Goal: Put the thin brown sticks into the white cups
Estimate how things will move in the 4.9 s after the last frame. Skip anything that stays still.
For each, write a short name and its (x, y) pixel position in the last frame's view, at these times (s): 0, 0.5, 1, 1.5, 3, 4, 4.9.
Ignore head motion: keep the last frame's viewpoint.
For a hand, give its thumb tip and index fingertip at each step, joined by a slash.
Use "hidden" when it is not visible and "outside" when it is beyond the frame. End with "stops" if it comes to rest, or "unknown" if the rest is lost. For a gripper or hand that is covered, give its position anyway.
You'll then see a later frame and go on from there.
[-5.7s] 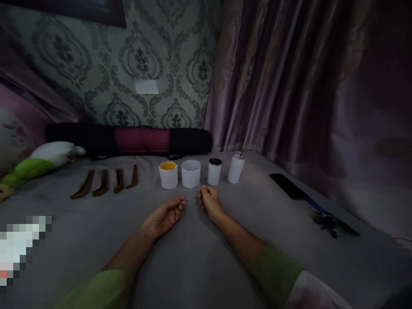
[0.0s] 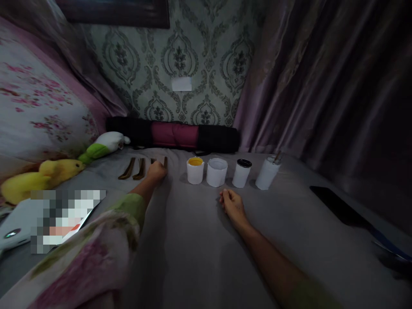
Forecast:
thin brown stick: hidden (169, 164) (171, 166) (173, 167) (177, 176) (191, 170) (211, 167)

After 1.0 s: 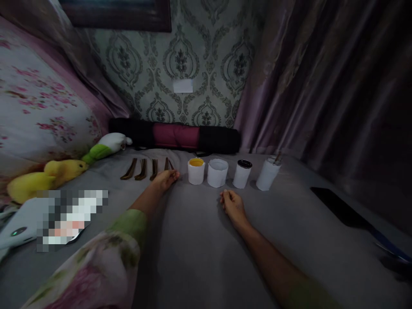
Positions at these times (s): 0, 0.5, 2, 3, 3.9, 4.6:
thin brown stick: (172, 167) (174, 168) (178, 176) (192, 170) (212, 168) (225, 183)
left hand: (176, 172)/(175, 170) (179, 175)/(180, 172) (189, 185)/(190, 182) (195, 190)/(199, 185) (197, 196)/(204, 188) (199, 203)/(208, 195)
right hand: (225, 190)/(221, 196) (224, 190)/(220, 196) (224, 190)/(220, 196) (224, 190)/(220, 196) (223, 191)/(220, 195) (217, 194)/(215, 193)

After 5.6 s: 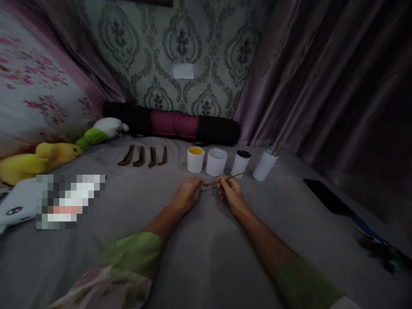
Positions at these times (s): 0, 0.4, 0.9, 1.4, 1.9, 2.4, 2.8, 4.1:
right hand: (222, 177)/(219, 179) (224, 177)/(221, 179) (225, 178)/(222, 179) (223, 179)/(220, 180) (222, 179)/(219, 181) (225, 178)/(222, 180) (234, 175)/(229, 178) (253, 174)/(249, 177)

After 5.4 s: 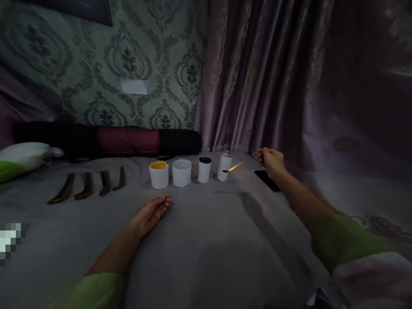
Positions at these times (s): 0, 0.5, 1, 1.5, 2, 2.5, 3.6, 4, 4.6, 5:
thin brown stick: (242, 162) (251, 143) (243, 141) (238, 145) (234, 148) (231, 152) (230, 152) (230, 151) (231, 151) hidden
right hand: (263, 148)/(259, 151) (270, 128)/(264, 132) (259, 122)/(254, 127) unknown

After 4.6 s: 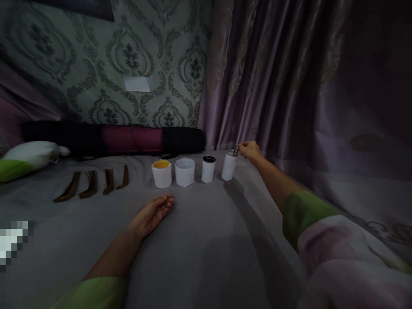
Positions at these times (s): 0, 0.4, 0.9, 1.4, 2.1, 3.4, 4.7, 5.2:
right hand: (239, 145)/(238, 148) (243, 145)/(241, 149) (244, 145)/(241, 148) (242, 144)/(238, 149) (225, 163)/(222, 168) (201, 182)/(198, 189) stops

